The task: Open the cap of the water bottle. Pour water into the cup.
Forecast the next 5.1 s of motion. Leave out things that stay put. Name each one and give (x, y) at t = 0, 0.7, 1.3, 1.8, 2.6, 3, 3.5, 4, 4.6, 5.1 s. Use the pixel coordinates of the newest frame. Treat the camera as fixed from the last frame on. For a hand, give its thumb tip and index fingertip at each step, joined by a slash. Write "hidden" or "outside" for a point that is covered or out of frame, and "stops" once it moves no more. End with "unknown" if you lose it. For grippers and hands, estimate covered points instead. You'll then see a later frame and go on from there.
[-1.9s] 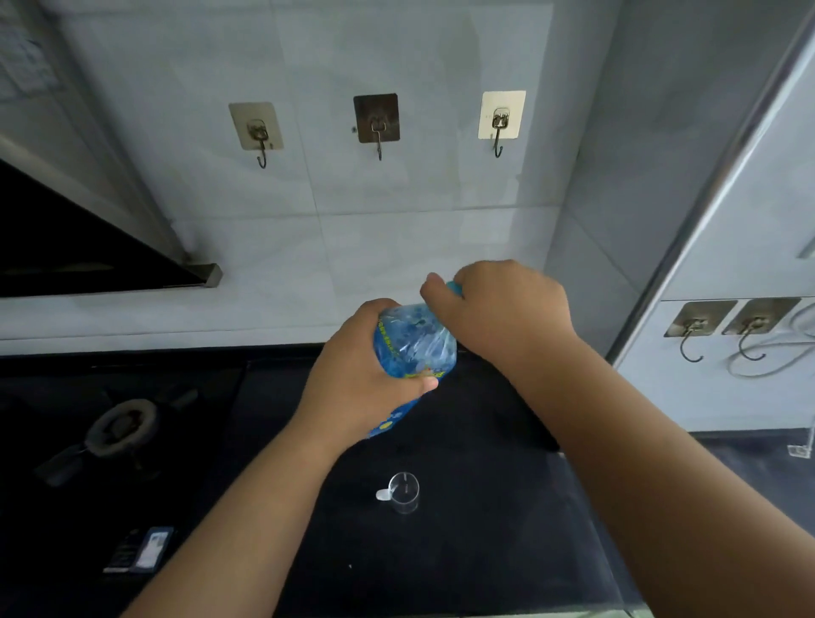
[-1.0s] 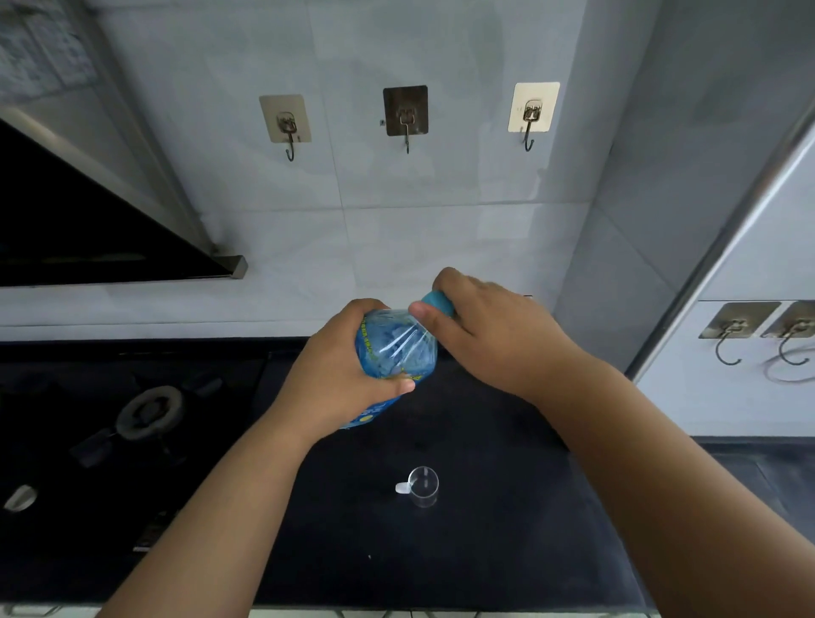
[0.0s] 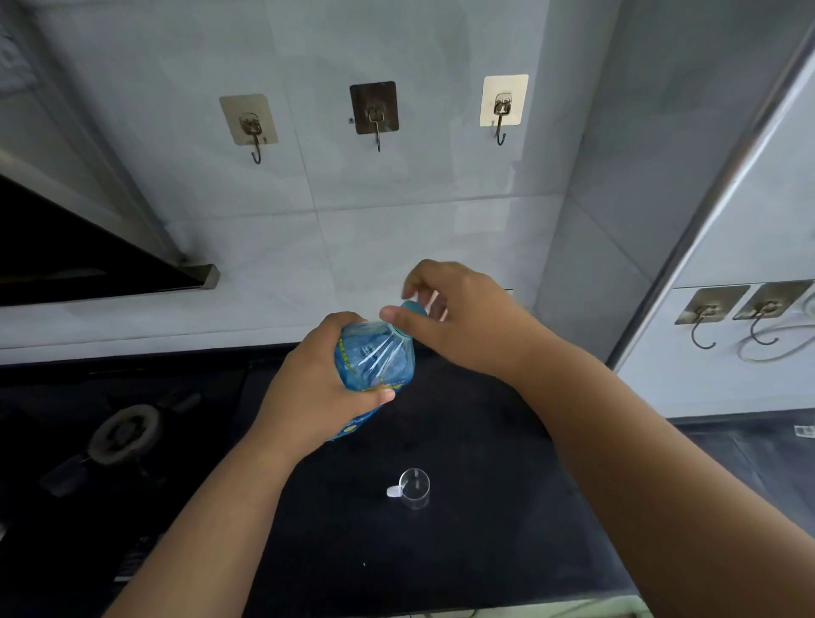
blue plastic water bottle: (371, 367) (368, 371) (427, 382) (469, 443) (467, 448) (465, 453) (475, 401) (519, 318) (536, 292) (529, 293)
light blue bottle cap: (411, 312) (406, 322) (487, 391) (509, 463) hidden hidden (495, 462) stops
small clear glass cup with handle: (414, 487) (414, 487) (414, 487) (414, 487) (414, 487) (417, 485) (417, 416) (427, 353) (419, 338) (409, 342)
left hand: (394, 394)/(368, 329) (389, 398)/(366, 335) (441, 403)/(418, 352) (474, 465)/(459, 413) (385, 497)/(381, 462) (401, 495)/(402, 503) (397, 424)/(403, 442) (399, 351)/(390, 390) (385, 329)/(371, 378) (375, 334)/(365, 383)
right hand: (384, 313)/(403, 302) (398, 330)/(399, 306) (471, 399)/(488, 384) (508, 465)/(514, 459) (465, 486)/(478, 425) (457, 483)/(484, 435) (461, 428)/(491, 381) (514, 348)/(532, 283) (524, 322)/(530, 248) (518, 321)/(519, 247)

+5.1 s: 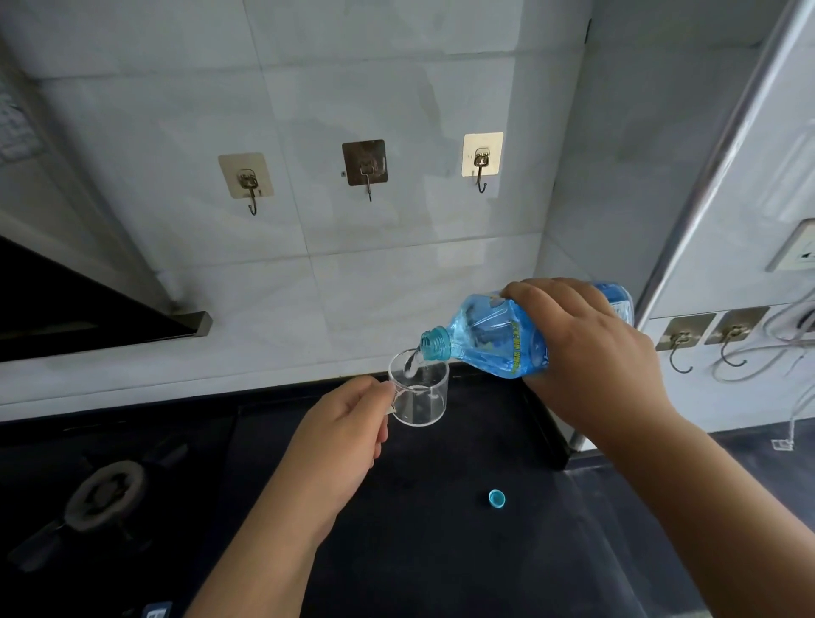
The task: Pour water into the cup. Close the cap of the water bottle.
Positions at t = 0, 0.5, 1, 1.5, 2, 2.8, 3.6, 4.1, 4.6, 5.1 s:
blue plastic water bottle: (525, 333) (522, 333) (519, 330) (496, 358) (468, 463) (454, 507) (448, 511) (441, 519) (443, 519) (459, 465)
light blue bottle cap: (497, 498) (497, 498) (497, 498) (497, 498) (497, 498) (497, 498) (497, 498) (495, 502) (484, 475) (499, 408)
small clear glass cup with handle: (419, 386) (410, 388) (412, 385) (414, 392) (406, 443) (424, 481) stops
left hand: (385, 379)/(378, 428) (378, 382)/(369, 429) (380, 377)/(373, 421) (385, 389)/(382, 431) (389, 456)/(396, 480) (411, 492)/(421, 506) (435, 557)/(432, 482) (449, 553)/(430, 491) (458, 553)/(434, 497) (482, 501)/(451, 437)
right hand: (516, 359)/(513, 291) (514, 359)/(508, 293) (510, 356)/(505, 291) (495, 385)/(498, 321) (455, 485)/(483, 434) (451, 541)/(468, 485) (455, 546)/(453, 480) (498, 515)/(489, 484) (471, 485)/(485, 470) (492, 429)/(496, 401)

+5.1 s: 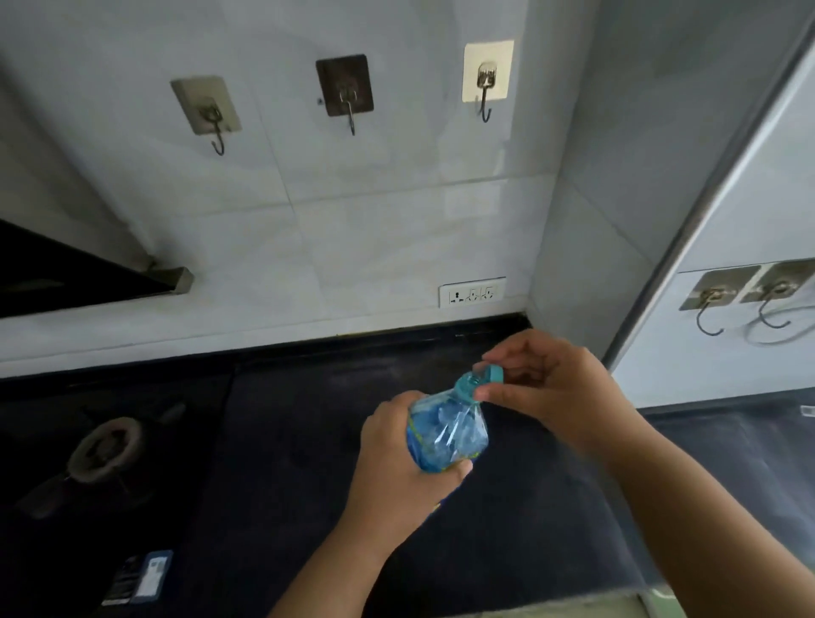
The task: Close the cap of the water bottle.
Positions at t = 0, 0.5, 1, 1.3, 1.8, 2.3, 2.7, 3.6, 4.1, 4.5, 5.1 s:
blue plastic water bottle: (444, 436) (416, 421) (405, 404) (397, 394) (397, 390) (379, 388) (382, 388) (378, 390) (377, 405) stops
light blue bottle cap: (489, 376) (478, 384) (464, 355) (457, 353) (443, 357) (423, 340) (428, 337) (425, 334) hidden hidden hidden
left hand: (468, 474)/(436, 406) (437, 470)/(418, 386) (426, 449)/(408, 369) (421, 439)/(394, 358) (420, 433)/(395, 353) (401, 430)/(377, 356) (402, 428)/(375, 356) (398, 431)/(371, 358) (390, 443)/(369, 369) stops
right hand: (480, 400)/(487, 368) (467, 408)/(441, 370) (434, 384)/(442, 344) (452, 379)/(432, 350) (416, 339)/(439, 319) (411, 343)/(459, 345) (400, 342)/(437, 338) (398, 313)/(453, 349) (405, 334)/(452, 377) (404, 328)/(445, 369) (407, 334)/(442, 375)

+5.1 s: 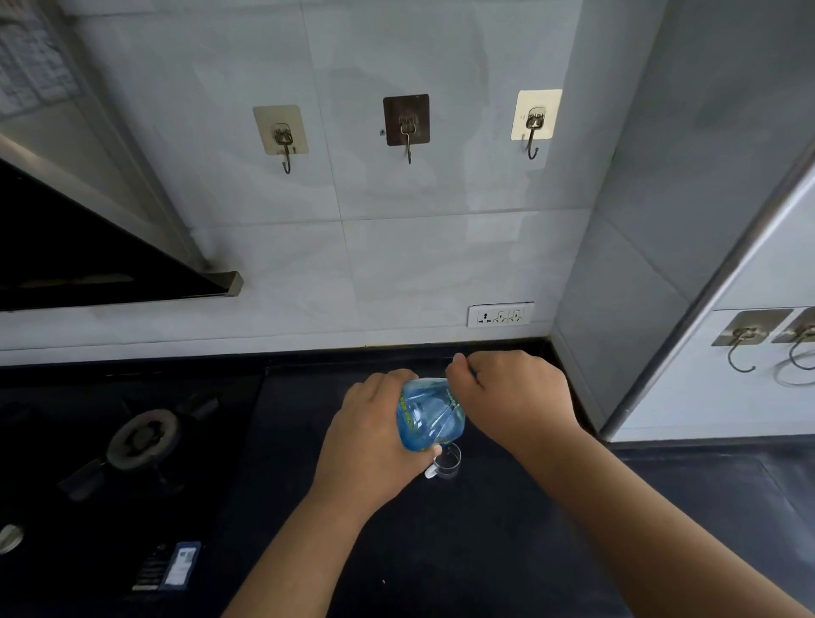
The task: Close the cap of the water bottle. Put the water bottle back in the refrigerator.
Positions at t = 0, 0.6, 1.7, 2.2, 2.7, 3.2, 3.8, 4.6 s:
blue plastic water bottle: (429, 414) (399, 380) outside hidden hidden hidden hidden hidden
light blue bottle cap: hidden (398, 305) (78, 572) hidden hidden hidden hidden hidden
left hand: (439, 449)/(422, 381) (418, 405)/(392, 323) outside unknown
right hand: (460, 349)/(489, 390) (412, 434)/(410, 361) outside/(228, 578) unknown

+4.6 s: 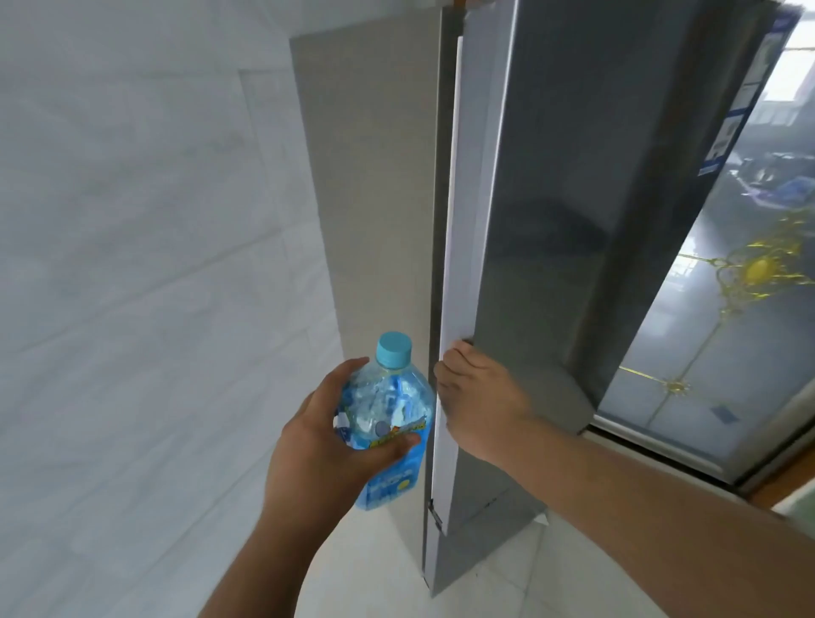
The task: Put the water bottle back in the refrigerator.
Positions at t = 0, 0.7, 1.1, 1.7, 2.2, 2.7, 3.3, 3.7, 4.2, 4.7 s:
blue plastic water bottle: (386, 427) (503, 390) (605, 411) (772, 411) (658, 427) (530, 377) (456, 375) (447, 371) (432, 352) (416, 334)
light blue bottle cap: (393, 349) (544, 316) (679, 336) outside (731, 362) (574, 339) (500, 345) (488, 340) hidden hidden
gray upper refrigerator door: (586, 242) (689, 318) (763, 323) (801, 298) (614, 353) stops
left hand: (417, 447)/(368, 368) (553, 419)/(520, 332) (670, 447)/(661, 356) outside (748, 451)/(693, 365) (541, 380)/(513, 342) (462, 386)/(446, 352) (464, 380)/(448, 346) unknown
right hand: (453, 407)/(458, 382) (550, 433)/(559, 376) (701, 494)/(709, 445) outside (745, 394)/(718, 372) (552, 338)/(557, 344) (485, 342)/(481, 357) (473, 345)/(481, 338) unknown

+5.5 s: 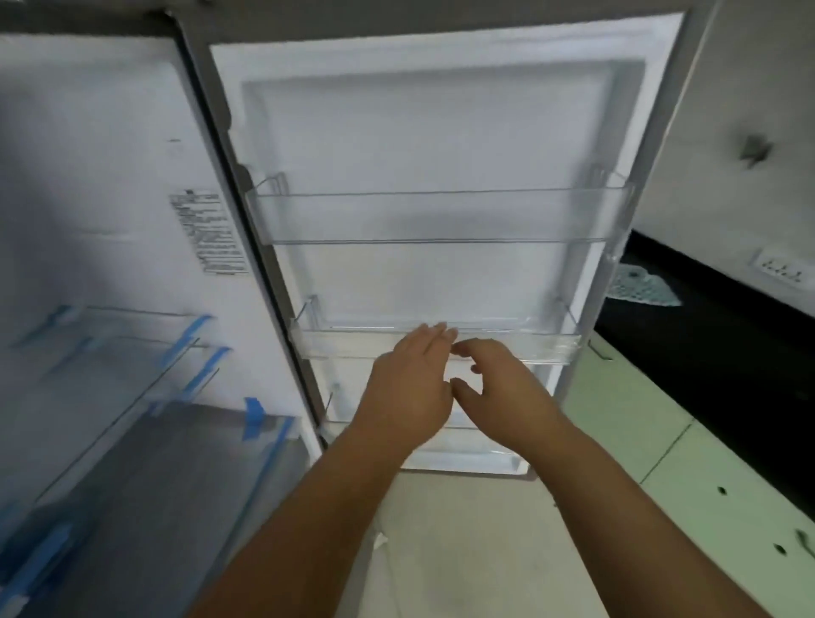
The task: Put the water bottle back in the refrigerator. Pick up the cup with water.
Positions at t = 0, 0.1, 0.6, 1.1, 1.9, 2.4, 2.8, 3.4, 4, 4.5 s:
gray upper refrigerator door: (433, 248) (433, 248) (455, 260) (529, 305) (277, 415) (60, 431) outside (209, 465) hidden hidden
left hand: (443, 372)/(452, 320) (477, 378)/(481, 316) (512, 365)/(482, 335) (454, 447)/(469, 427) outside outside outside (416, 617)/(423, 555) unknown
right hand: (450, 380)/(449, 346) (492, 370)/(490, 336) (609, 338)/(626, 290) (673, 375)/(660, 287) outside outside outside outside/(493, 561) unknown

